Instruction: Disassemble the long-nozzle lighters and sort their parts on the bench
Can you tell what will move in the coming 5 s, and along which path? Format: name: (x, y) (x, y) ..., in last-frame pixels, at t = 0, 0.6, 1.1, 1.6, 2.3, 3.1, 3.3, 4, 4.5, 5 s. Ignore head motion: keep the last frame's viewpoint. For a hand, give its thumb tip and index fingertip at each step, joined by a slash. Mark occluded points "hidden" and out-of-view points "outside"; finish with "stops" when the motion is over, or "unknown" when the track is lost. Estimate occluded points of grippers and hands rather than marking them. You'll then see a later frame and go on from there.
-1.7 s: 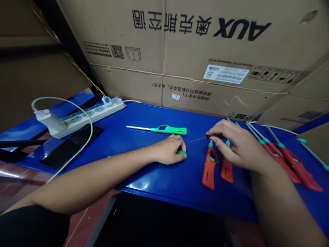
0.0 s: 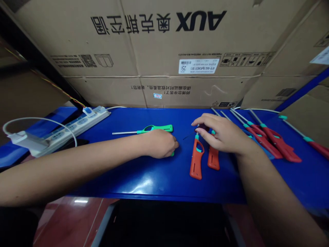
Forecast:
screwdriver with purple and red handle: (198, 129) (196, 126) (212, 122) (221, 124) (226, 120) (193, 149) (189, 147) (188, 152) (187, 156) (187, 155)
orange long-nozzle lighter: (198, 149) (198, 149) (198, 149) (198, 148) (160, 174) (152, 161) (152, 163) stops
left hand: (172, 151)/(169, 151) (130, 123)/(131, 123) (131, 121)/(130, 121) (199, 169)/(206, 170) (191, 198)/(193, 181) (176, 173)/(180, 157) (177, 172)/(179, 159) (178, 174)/(181, 158) (179, 172)/(180, 159) (178, 171)/(181, 159)
right hand: (199, 131)/(193, 127) (200, 127)/(193, 123) (213, 118)/(213, 119) (217, 114)/(220, 123) (230, 107)/(229, 119) (184, 146)/(192, 153) (176, 146)/(194, 150) (188, 164)/(174, 162) (187, 160)/(181, 154) (185, 152)/(184, 150)

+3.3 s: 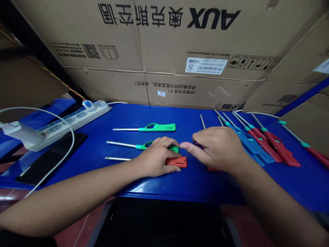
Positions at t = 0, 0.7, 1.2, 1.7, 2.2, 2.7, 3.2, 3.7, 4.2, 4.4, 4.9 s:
screwdriver with purple and red handle: (194, 146) (193, 152) (192, 156) (191, 155) (173, 172) (155, 189) (179, 175) (208, 158) (201, 156) (201, 142) hidden
right hand: (182, 144)/(199, 150) (194, 164)/(180, 161) (193, 160)/(186, 154) (191, 151)/(188, 149) (195, 160)/(179, 157) (165, 229)/(161, 193) (160, 198)/(159, 195) (203, 142)/(203, 163) (193, 141)/(197, 159) (185, 136)/(192, 149) (186, 155)/(188, 143)

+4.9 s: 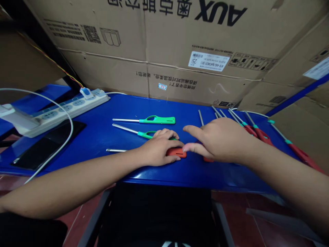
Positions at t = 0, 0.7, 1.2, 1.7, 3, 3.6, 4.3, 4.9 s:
screwdriver with purple and red handle: hidden hidden hidden hidden hidden (223, 141) (201, 138) (198, 138)
orange long-nozzle lighter: (153, 152) (154, 151) (155, 150) (155, 148) (154, 148) (156, 147) stops
left hand: (179, 159)/(184, 149) (184, 155)/(187, 149) (185, 155)/(186, 146) (185, 152)/(184, 145) (189, 152)/(185, 143) (191, 154)/(183, 141) (179, 150)/(182, 144) (180, 151)/(182, 144)
right hand: (187, 145)/(187, 134) (195, 146)/(192, 141) (196, 143)/(190, 137) (193, 139)/(197, 142) (199, 140)/(191, 139) (225, 141)/(216, 133) (206, 139)/(201, 140) (200, 139)/(197, 140)

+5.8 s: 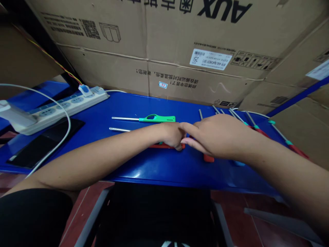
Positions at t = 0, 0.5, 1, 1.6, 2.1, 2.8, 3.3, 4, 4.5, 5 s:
screwdriver with purple and red handle: hidden hidden hidden hidden hidden hidden hidden (207, 162) (199, 167) (206, 170)
left hand: (179, 149)/(179, 147) (179, 150)/(182, 145) (180, 150)/(182, 145) (180, 151)/(182, 145) (184, 149)/(182, 146) (186, 150)/(184, 143) (191, 151)/(182, 142) (175, 151)/(172, 140) (174, 150)/(170, 143) (174, 150)/(171, 145)
right hand: (189, 139)/(187, 134) (191, 142)/(182, 136) (192, 139)/(190, 140) (195, 133)/(191, 135) (197, 134)/(192, 137) (196, 138)/(189, 139) (200, 141)/(191, 143) (190, 138)/(193, 139) (186, 142)/(187, 142) (181, 146)/(183, 146)

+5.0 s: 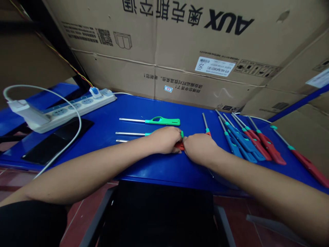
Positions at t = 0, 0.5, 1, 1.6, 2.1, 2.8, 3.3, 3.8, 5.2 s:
screwdriver with purple and red handle: (210, 172) hidden hidden (213, 135) (209, 135) (211, 132) hidden hidden hidden
left hand: (179, 152)/(176, 146) (179, 153)/(176, 148) (182, 156)/(184, 146) (144, 114)/(143, 113) (142, 118)/(141, 116) (147, 115)/(146, 114) (176, 128)/(178, 121) (177, 129)/(178, 123) (177, 131)/(180, 124)
right hand: (186, 148)/(188, 148) (191, 150)/(191, 149) (195, 148)/(194, 148) (201, 131)/(198, 129) (200, 133)/(197, 130) (203, 128)/(202, 128) (184, 101)/(189, 110) (181, 107)/(186, 114) (185, 112)/(183, 110)

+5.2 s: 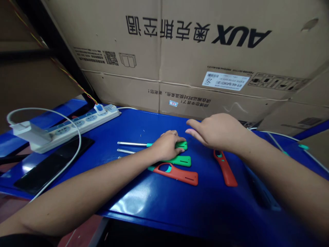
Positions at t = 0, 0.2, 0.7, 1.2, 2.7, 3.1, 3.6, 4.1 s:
right hand: (192, 133)/(190, 129) (190, 134)/(183, 129) (187, 128)/(189, 125) (190, 131)/(188, 127) (188, 136)/(185, 133) (191, 135)/(188, 133) (194, 133)/(191, 128) (196, 133)/(191, 131)

